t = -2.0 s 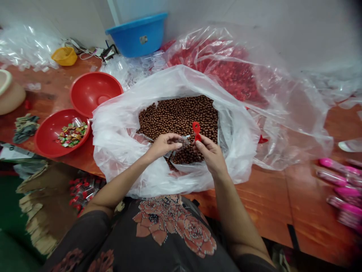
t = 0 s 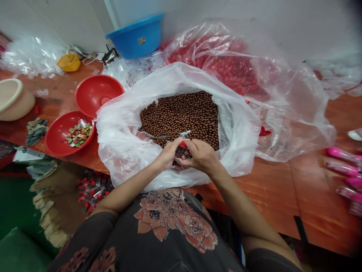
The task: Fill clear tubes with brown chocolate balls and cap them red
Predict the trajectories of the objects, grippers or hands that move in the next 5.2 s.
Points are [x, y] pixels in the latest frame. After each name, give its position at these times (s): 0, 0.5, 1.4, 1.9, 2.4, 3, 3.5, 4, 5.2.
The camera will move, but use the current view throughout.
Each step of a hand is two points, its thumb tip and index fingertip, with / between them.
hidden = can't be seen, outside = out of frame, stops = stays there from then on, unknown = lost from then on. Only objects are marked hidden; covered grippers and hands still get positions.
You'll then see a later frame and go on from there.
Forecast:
clear tube of chocolate balls: [169, 146] [169, 146] [169, 146] [169, 146] [174, 144] [186, 123] [189, 120] [190, 119] [191, 139]
red plastic cap: [263, 131] [263, 131] [263, 131] [267, 131] [271, 132] [251, 144] [223, 135] [226, 140] [203, 130]
right hand: [177, 159]/[180, 143] [189, 147]/[190, 136] [185, 156]/[193, 132] unknown

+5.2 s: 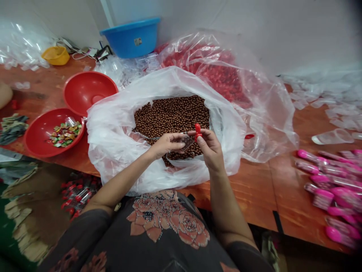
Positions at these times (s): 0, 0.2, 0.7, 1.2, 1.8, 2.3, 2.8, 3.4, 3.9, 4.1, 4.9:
clear tube of chocolate balls: [186, 141] [184, 140] [182, 140] [182, 142] [185, 152] [183, 154] [181, 159] [166, 171] [150, 176] [148, 177] hidden
red plastic cap: [197, 132] [193, 134] [189, 137] [195, 136] [187, 145] [185, 143] [183, 150] [167, 164] [150, 169] [147, 169] hidden
left hand: [186, 146]/[190, 138] [184, 146]/[188, 139] [182, 147]/[186, 140] [181, 147]/[184, 140] [186, 155]/[188, 146] [187, 157]/[189, 146] [182, 154]/[183, 143] [170, 154]/[179, 148] [153, 159]/[158, 149] [150, 156]/[156, 151] [75, 190]/[74, 189]
right hand: [200, 138]/[197, 132] [196, 140]/[192, 133] [196, 141]/[192, 134] [194, 145]/[195, 133] [196, 144]/[190, 141] [180, 159]/[188, 141] [177, 163]/[184, 148] [168, 173]/[171, 154] [154, 178]/[154, 161] [152, 179]/[150, 161] [188, 170]/[193, 152]

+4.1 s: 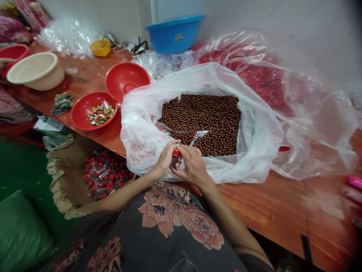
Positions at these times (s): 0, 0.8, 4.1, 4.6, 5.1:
clear tube of chocolate balls: [200, 134] [200, 134] hidden [197, 127] [197, 127]
red plastic cap: [284, 149] [284, 149] [284, 149] [284, 149] [301, 156]
left hand: [177, 143]/[181, 141] [104, 161]/[101, 160] unknown
right hand: [174, 166]/[176, 148] [209, 167]/[219, 149] [278, 200]/[288, 198] [308, 187]/[302, 178] [281, 149]/[281, 146]

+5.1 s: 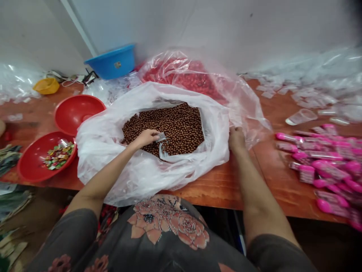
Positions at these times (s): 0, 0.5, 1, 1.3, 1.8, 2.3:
clear tube of chocolate balls: [161, 138] [176, 131] [177, 132] [179, 138] [178, 147] [176, 147]
red plastic cap: [241, 131] [252, 140] [221, 145] [202, 142] [187, 137] [177, 140]
left hand: [159, 138]/[162, 135] [175, 133]/[178, 131] [178, 134]/[179, 131] [177, 140]/[179, 136] [179, 153]/[182, 145] [180, 153]/[182, 146]
right hand: [229, 133]/[228, 130] [246, 145]/[260, 137] [220, 149]/[220, 143] [205, 143]/[205, 135] [193, 138]/[191, 132] [185, 145]/[181, 138]

